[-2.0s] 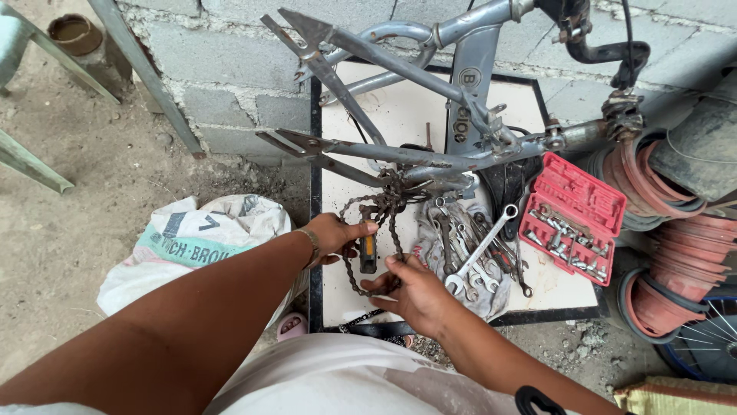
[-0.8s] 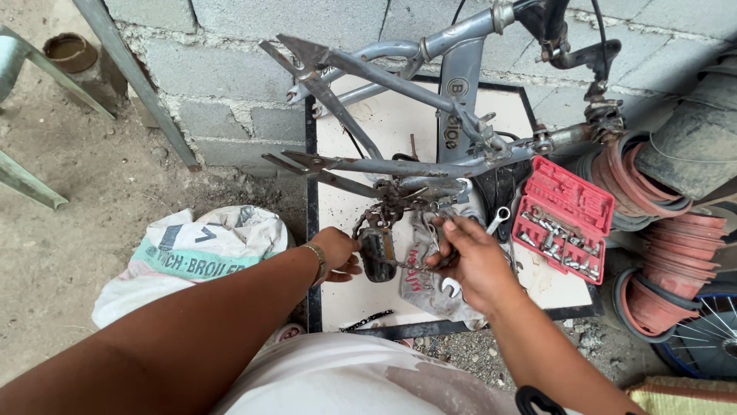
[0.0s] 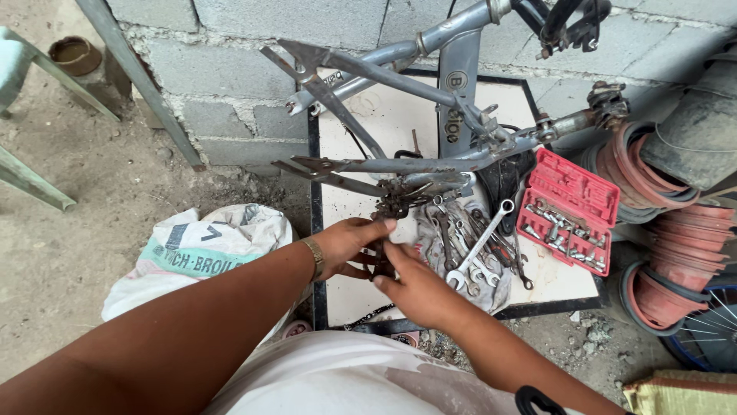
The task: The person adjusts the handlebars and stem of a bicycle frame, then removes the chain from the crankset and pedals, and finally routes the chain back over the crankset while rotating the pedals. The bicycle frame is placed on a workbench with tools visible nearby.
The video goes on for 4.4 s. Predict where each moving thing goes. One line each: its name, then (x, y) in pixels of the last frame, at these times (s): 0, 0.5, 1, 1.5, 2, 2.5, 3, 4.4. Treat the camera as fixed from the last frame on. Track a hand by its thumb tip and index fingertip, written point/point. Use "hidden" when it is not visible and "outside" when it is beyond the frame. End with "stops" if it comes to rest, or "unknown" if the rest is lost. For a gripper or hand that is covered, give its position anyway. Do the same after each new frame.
rusty bicycle chain: (386, 225) (386, 226) (392, 229) (393, 217) (362, 222) (351, 221) (311, 200) (272, 183)
left hand: (392, 224)/(389, 239) (390, 247)/(367, 216) (376, 262)/(364, 231) (355, 262)/(348, 244) (290, 226)/(293, 215) (264, 200)/(262, 195) (210, 160)/(211, 161) (207, 209)/(220, 188)
right hand: (380, 280)/(382, 247) (403, 243)/(395, 230) (391, 247)/(391, 244) (439, 207)/(429, 209) (437, 203)/(428, 210) (461, 193)/(444, 200) (441, 177)/(422, 185) (285, 163)/(261, 179)

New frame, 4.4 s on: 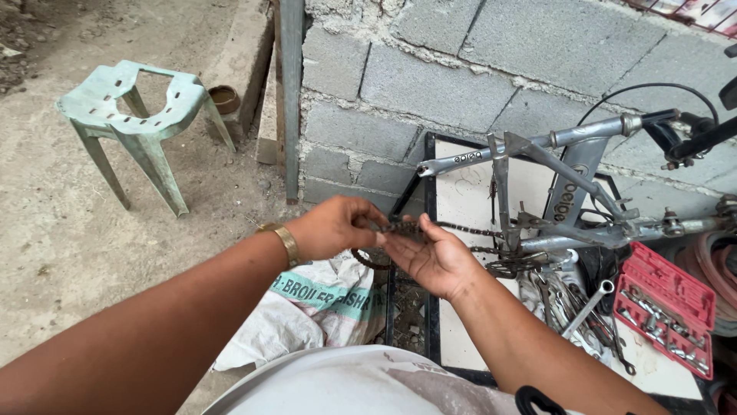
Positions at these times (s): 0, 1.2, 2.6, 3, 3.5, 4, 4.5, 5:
rusty bicycle chain: (420, 228) (438, 244) (455, 237) (504, 231) (500, 221) (510, 209) (475, 186) (521, 205)
left hand: (381, 241)/(384, 226) (427, 184)/(442, 206) (438, 256)/(442, 262) (424, 230)/(431, 232) (415, 231)/(419, 231) (416, 219)/(424, 222) (408, 183)/(405, 192) (445, 188)/(429, 172)
right hand: (425, 214)/(401, 223) (442, 244)/(407, 263) (452, 244)/(442, 224) (579, 219)/(558, 220) (577, 215)/(551, 209) (609, 156)/(582, 157) (559, 162)/(542, 164) (607, 213)/(595, 213)

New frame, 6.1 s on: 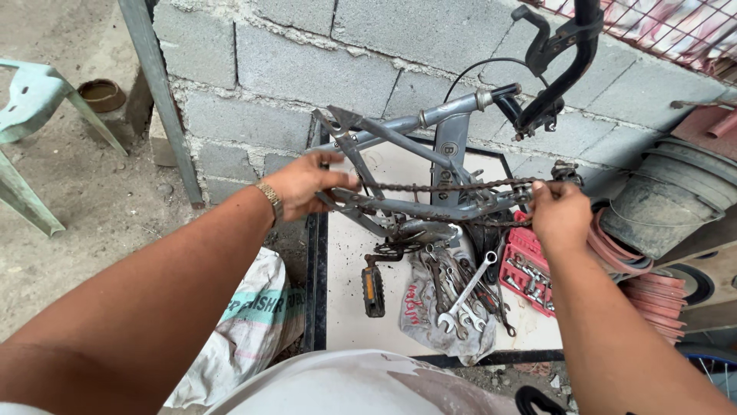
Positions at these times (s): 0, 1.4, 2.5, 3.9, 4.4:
rusty bicycle chain: (432, 202) (425, 213) (423, 218) (373, 154) (374, 136)
left hand: (351, 181)/(343, 163) (293, 154)/(295, 144) (318, 150)/(320, 168) (230, 50)/(255, 59) (239, 17)/(269, 37)
right hand: (536, 183)/(541, 188) (570, 221)/(573, 209) (546, 228)/(541, 238) (487, 169)/(486, 167) (480, 178)/(483, 173)

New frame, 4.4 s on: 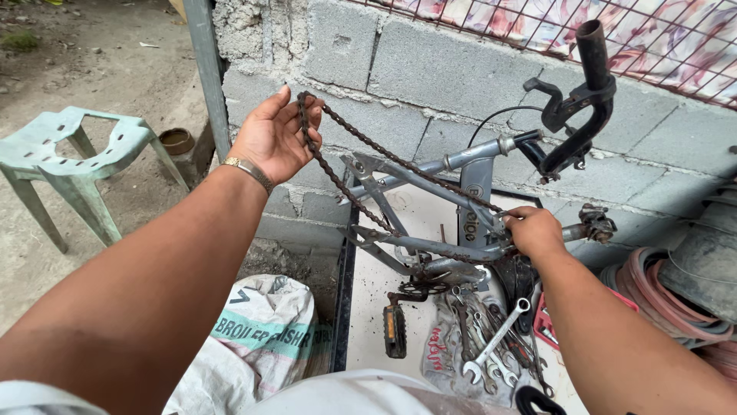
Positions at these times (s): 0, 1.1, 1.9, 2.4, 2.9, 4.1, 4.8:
rusty bicycle chain: (397, 179) (392, 214) (349, 192) (351, 174) (349, 173) (356, 182) (350, 189)
grey bicycle frame: (472, 207) (472, 207) (453, 201) (449, 203) stops
left hand: (284, 85)/(307, 99) (258, 136)/(288, 153) (286, 166)/(289, 174) (309, 127)/(319, 136) (313, 136)/(323, 145) (328, 182)/(330, 205) (303, 142)/(308, 166)
right hand: (506, 221)/(509, 216) (527, 237)/(524, 229) (421, 228)/(417, 221) (397, 233)/(398, 228) stops

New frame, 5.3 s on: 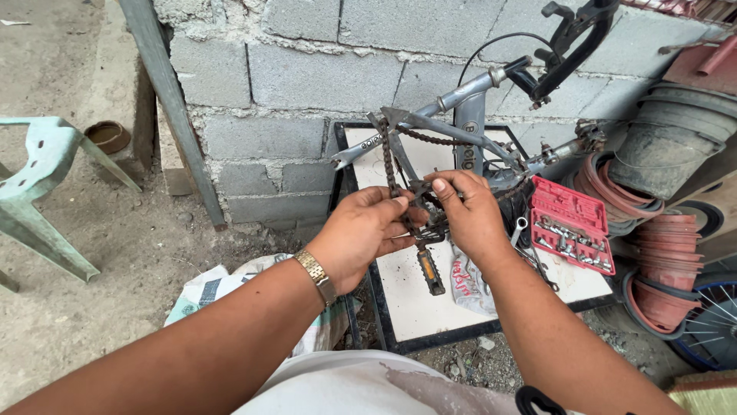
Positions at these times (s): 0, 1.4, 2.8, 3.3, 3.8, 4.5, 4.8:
rusty bicycle chain: (394, 167) (410, 177) (421, 196) (432, 193) (437, 189) (449, 170) (449, 170)
left hand: (403, 197)/(413, 203) (431, 223)/(437, 246) (425, 241)/(429, 239) (439, 216)/(432, 189) (442, 214)/(436, 200) (438, 226)/(418, 199) (437, 243)/(397, 210)
right hand: (435, 183)/(431, 181) (436, 185)/(432, 182) (434, 240)/(431, 231) (453, 213)/(465, 197) (461, 207)/(460, 210) (462, 253)/(458, 256) (468, 265)/(462, 267)

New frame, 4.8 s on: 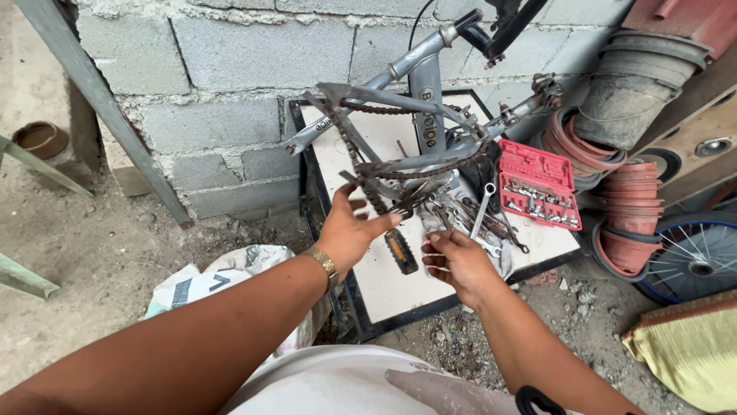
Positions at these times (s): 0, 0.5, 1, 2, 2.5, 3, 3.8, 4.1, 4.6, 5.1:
grey bicycle frame: (428, 121) (440, 127) (446, 125) (436, 118) (442, 113) (462, 110) (475, 110) (471, 110) (468, 111) (456, 112)
large silver combination wrench: (481, 213) (481, 213) (481, 213) (481, 213) (481, 213) (481, 213) (487, 211) (489, 208) (503, 197) (520, 193)
left hand: (398, 218)/(356, 189) (463, 175)/(449, 184) (438, 161)/(411, 161) (440, 169)/(422, 168) (444, 167)/(426, 167) (447, 165)/(423, 173) (454, 161)/(432, 167) (455, 162)/(430, 168) (452, 165)/(429, 167) (444, 169)/(424, 166)
right hand: (434, 237)/(429, 241) (475, 245)/(468, 247) (492, 239)/(486, 241) (497, 122)/(484, 131) (499, 122)/(486, 135) (490, 121)/(478, 131) (448, 250)/(441, 244) (440, 254)/(444, 251) (460, 241)/(458, 235) (436, 261)/(428, 241)

